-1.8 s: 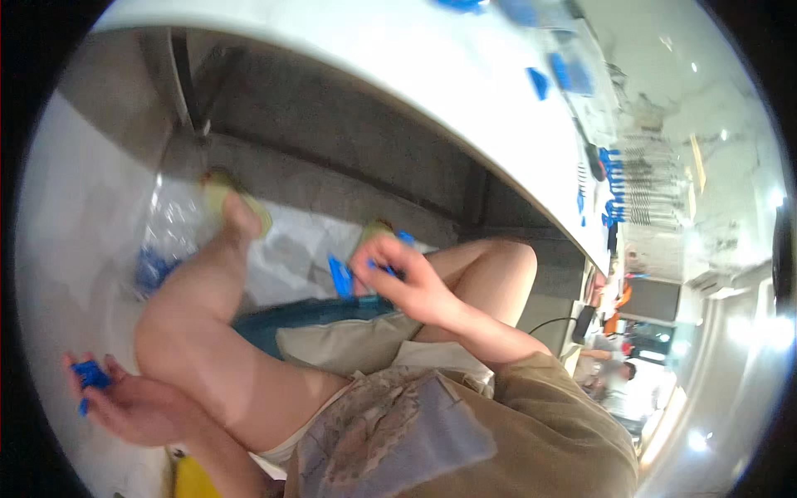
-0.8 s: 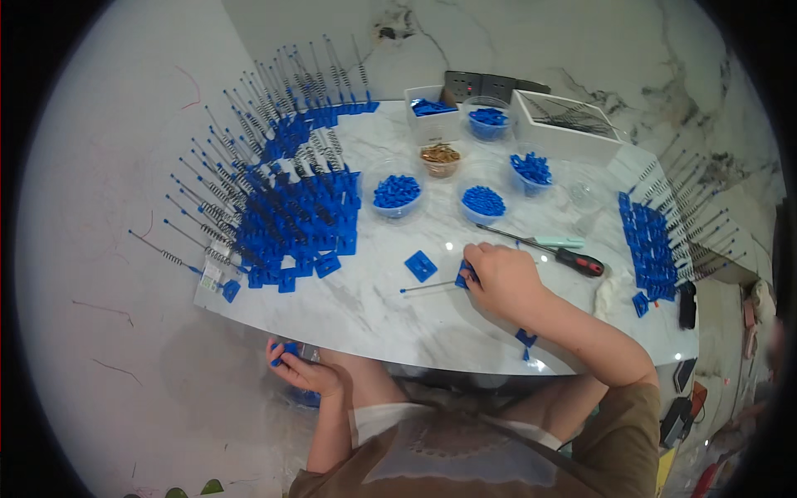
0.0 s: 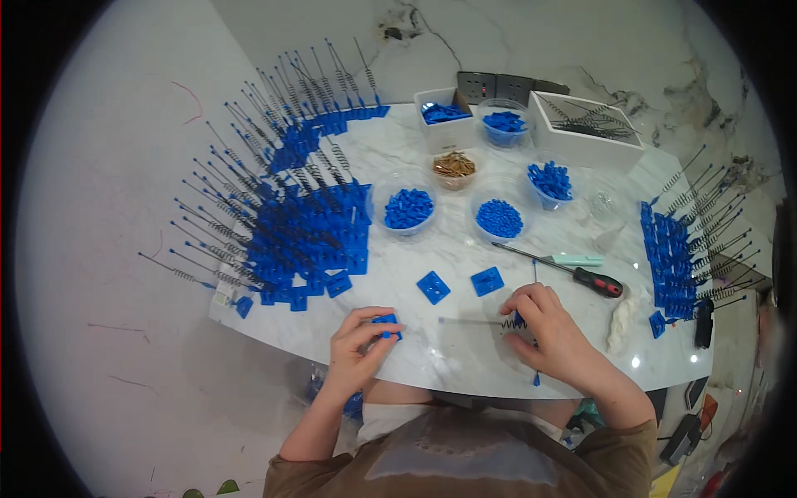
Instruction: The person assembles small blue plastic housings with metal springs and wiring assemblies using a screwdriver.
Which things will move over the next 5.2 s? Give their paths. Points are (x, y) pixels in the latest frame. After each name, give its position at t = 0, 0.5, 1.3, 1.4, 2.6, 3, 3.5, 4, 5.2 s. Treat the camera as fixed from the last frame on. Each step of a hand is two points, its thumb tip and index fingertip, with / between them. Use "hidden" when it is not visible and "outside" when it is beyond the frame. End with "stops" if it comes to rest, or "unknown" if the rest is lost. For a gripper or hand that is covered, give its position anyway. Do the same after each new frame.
blue plastic housing: (386, 326) (365, 306) (367, 309) (365, 310) (280, 312) (294, 317) (279, 324) (353, 329) (497, 331)
blue plastic housing: (518, 320) (498, 305) (428, 261) (426, 267) (376, 286) (379, 293) (383, 290) (486, 281) (524, 288)
spring wire with blue tip: (508, 324) (487, 296) hidden hidden (366, 273) (368, 278) (369, 274) (463, 270) (523, 269)
left hand: (391, 338)/(398, 326) (366, 306)/(365, 294) (366, 309)/(363, 294) (364, 309)/(363, 294) (278, 308)/(280, 304) (290, 313)/(289, 307) (276, 320)/(275, 315) (353, 330)/(354, 320) (493, 333)/(502, 323)
right hand: (512, 342)/(512, 313) (513, 317)/(494, 300) (434, 280)/(417, 255) (436, 290)/(418, 265) (386, 293)/(367, 273) (388, 297)/(368, 280) (397, 294)/(369, 276) (503, 283)/(471, 264) (552, 286)/(537, 269)

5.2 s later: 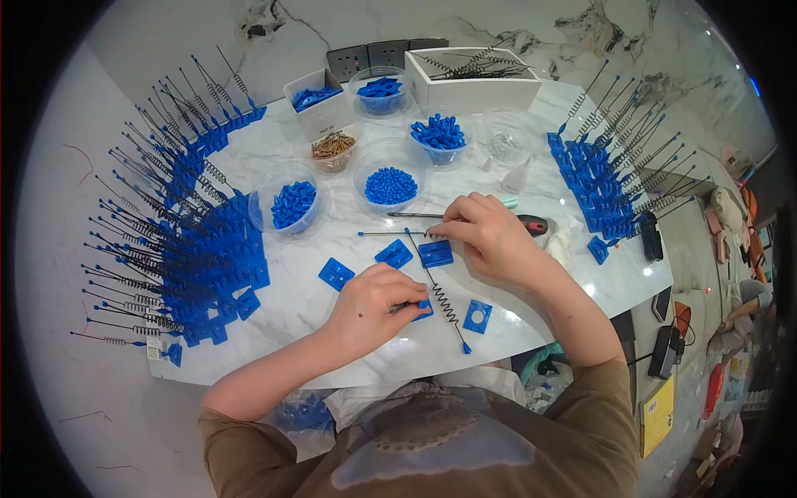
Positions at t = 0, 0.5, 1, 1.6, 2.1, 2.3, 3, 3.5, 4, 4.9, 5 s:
blue plastic housing: (420, 308) (412, 304) (403, 292) (378, 262) (328, 241) (301, 257) (314, 273) (321, 296) (324, 296) (338, 292) (338, 295)
black and red screwdriver: (508, 222) (508, 222) (508, 222) (486, 217) (489, 167) (452, 206) (478, 180) (482, 202) (480, 204) (470, 201) (473, 206)
brass screw: hidden hidden hidden (372, 262) (332, 223) (301, 237) (310, 256) (325, 283) (328, 281) (349, 279) (349, 282)
small blue plastic peg: hidden (406, 282) (393, 280) (359, 271) (347, 279) (342, 282) (324, 295) (326, 319) (330, 318) (347, 312) (346, 315)
left hand: (416, 310)/(422, 298) (411, 295)/(414, 290) (400, 296)/(413, 276) (364, 272)/(378, 246) (303, 254)/(315, 213) (267, 272)/(289, 220) (294, 289)/(292, 249) (300, 307)/(305, 273) (304, 308)/(310, 275) (316, 300)/(331, 265) (318, 301)/(333, 266)
right hand: (466, 243)/(443, 231) (439, 256)/(429, 244) (424, 289)/(425, 277) (503, 231)/(506, 213) (504, 194)/(493, 177) (490, 227)/(463, 207) (537, 173)/(513, 162) (546, 163)/(513, 162) (539, 165)/(512, 163) (531, 156)/(512, 158) (535, 154)/(517, 161)

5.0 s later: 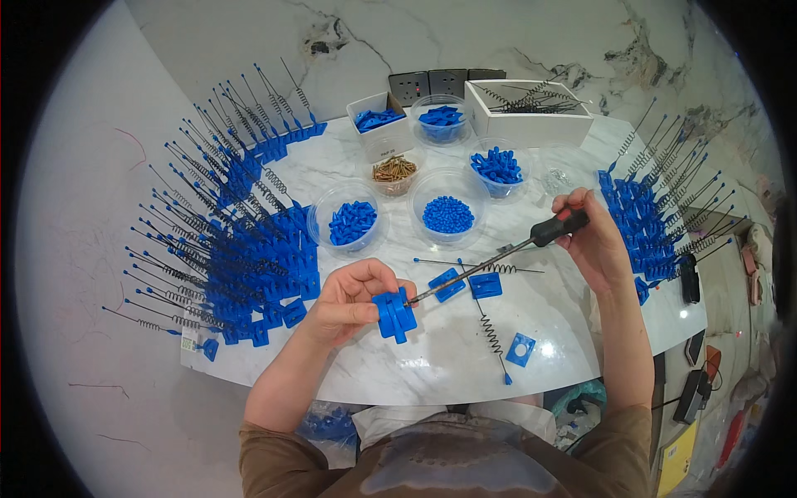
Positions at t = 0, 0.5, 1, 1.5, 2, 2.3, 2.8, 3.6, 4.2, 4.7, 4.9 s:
blue plastic housing: (395, 315) (401, 322) (410, 323) (405, 311) (401, 322) (398, 319) (401, 313) (401, 314) (407, 304) (418, 308) (428, 305)
black and red screwdriver: (529, 242) (539, 245) (546, 242) (537, 238) (537, 247) (542, 238) (545, 243) (538, 240) (538, 228) (495, 235) (489, 235)
brass screw: (407, 304) (416, 310) (425, 310) (419, 299) (414, 308) (413, 307) (416, 295) (414, 299) (414, 288) (426, 292) (436, 291)
small blue plastic peg: (400, 335) (407, 341) (417, 340) (413, 329) (406, 342) (405, 340) (414, 329) (408, 331) (411, 319) (425, 323) (439, 322)
left hand: (374, 318)/(392, 286) (383, 323)/(401, 299) (395, 321)/(410, 300) (386, 312)/(410, 283) (382, 320)/(410, 293) (378, 320)/(408, 294) (379, 315)/(412, 290) (384, 310)/(406, 291) (385, 301)/(410, 278) (398, 308)/(423, 280) (413, 312)/(429, 276)
right hand: (591, 194)/(573, 200) (599, 188)/(572, 191) (599, 200)/(580, 184) (602, 188)/(573, 192) (588, 191)/(560, 193) (595, 200)/(570, 178) (616, 191)/(586, 195) (575, 203)/(569, 195) (576, 203)/(577, 197) (526, 239)/(529, 227) (520, 247)/(521, 230)

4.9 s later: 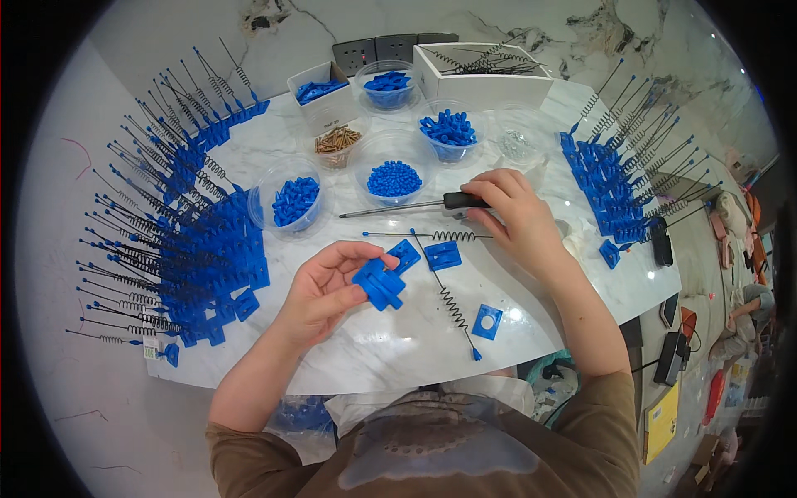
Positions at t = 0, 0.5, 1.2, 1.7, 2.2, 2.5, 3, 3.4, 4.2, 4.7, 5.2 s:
blue plastic housing: (380, 284) (406, 297) (408, 311) (393, 280) (396, 293) (398, 295) (405, 313) stops
brass screw: (387, 268) (408, 274) (424, 299) (471, 270) (468, 270) stops
small blue plastic peg: (394, 301) (424, 314) (420, 331) (415, 287) (415, 286) (429, 281) (461, 229) (463, 229) (468, 235) (477, 215) (475, 212)
left hand: (364, 293)/(378, 252) (391, 307)/(388, 268) (393, 320)/(398, 278) (383, 296)/(385, 254) (394, 313)/(393, 271) (396, 316)/(395, 279) (400, 327)/(401, 297) (400, 330)/(411, 305) (427, 485)/(459, 493) (203, 457)/(198, 449) (171, 348)/(161, 346)
right hand: (477, 213)/(477, 195) (433, 292)/(424, 272) (441, 292)/(436, 287) (487, 274)/(487, 264) (431, 308)/(419, 281) (452, 288)/(443, 277) (470, 230)/(462, 206) (468, 238)/(461, 202) (470, 247)/(466, 230) (478, 226)/(475, 208) (478, 224)/(475, 204)

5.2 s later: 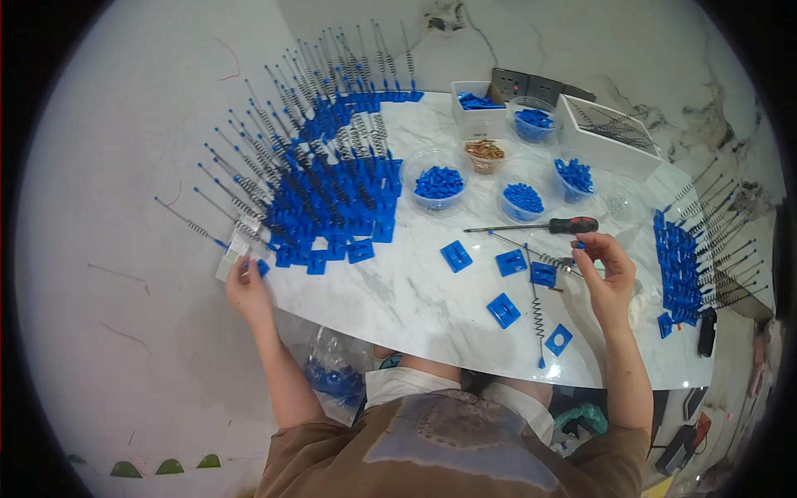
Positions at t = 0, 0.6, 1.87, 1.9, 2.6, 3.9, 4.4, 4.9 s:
blue plastic housing: (503, 310) (503, 310) (503, 310) (503, 310) (508, 314) (520, 311) (515, 314) (512, 320)
blue plastic housing: (260, 268) (478, 279) stops
small blue plastic peg: hidden hidden hidden hidden (574, 165) (571, 240) (538, 291) (527, 318)
left hand: (255, 261)/(244, 255) (479, 282)/(481, 264) (262, 260)/(256, 252) (259, 261)/(253, 254) (480, 319)/(515, 302) (509, 321)/(532, 298) stops
right hand: (579, 255)/(582, 238) (575, 249)/(580, 230) (575, 243)/(575, 236) (574, 243)/(575, 237) (575, 173)/(580, 165) (578, 255)/(582, 247) (555, 295)/(549, 279) (538, 337)/(536, 326)

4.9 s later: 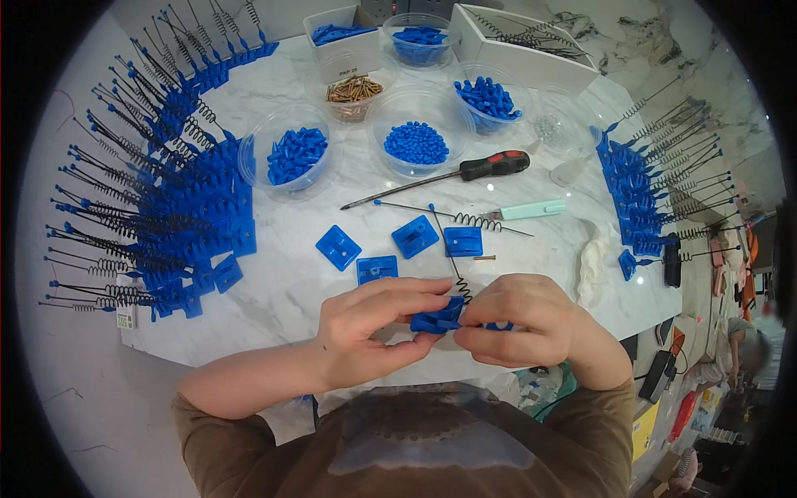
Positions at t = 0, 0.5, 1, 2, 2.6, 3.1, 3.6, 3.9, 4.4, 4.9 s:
blue plastic housing: (433, 321) (429, 315) (431, 324) (434, 319) (430, 329) (421, 321) (421, 313) (413, 309) (426, 329) (429, 333)
brass screw: (486, 258) (486, 258) (486, 258) (486, 258) (486, 258) (486, 258) (486, 258) (482, 258) (498, 240) (446, 312)
small blue plastic peg: (452, 322) (441, 309) (435, 319) (442, 311) (428, 322) (420, 317) (412, 312) (399, 316) (420, 357) (432, 359)
left hand: (428, 332)/(444, 297) (429, 329)/(438, 296) (429, 339)/(443, 305) (433, 333)/(441, 301) (434, 347)/(440, 317) (425, 342)/(439, 307) (420, 335)/(433, 300) (412, 329)/(417, 293) (414, 351)/(400, 314) (417, 350)/(409, 328)
right hand: (473, 340)/(466, 338) (474, 330)/(457, 317) (469, 334)/(454, 322) (452, 319)/(441, 304) (452, 333)/(446, 323) (449, 334)/(440, 325) (513, 212)/(514, 196) (502, 249)/(506, 239) (511, 259)/(514, 253) (479, 322)/(464, 315)

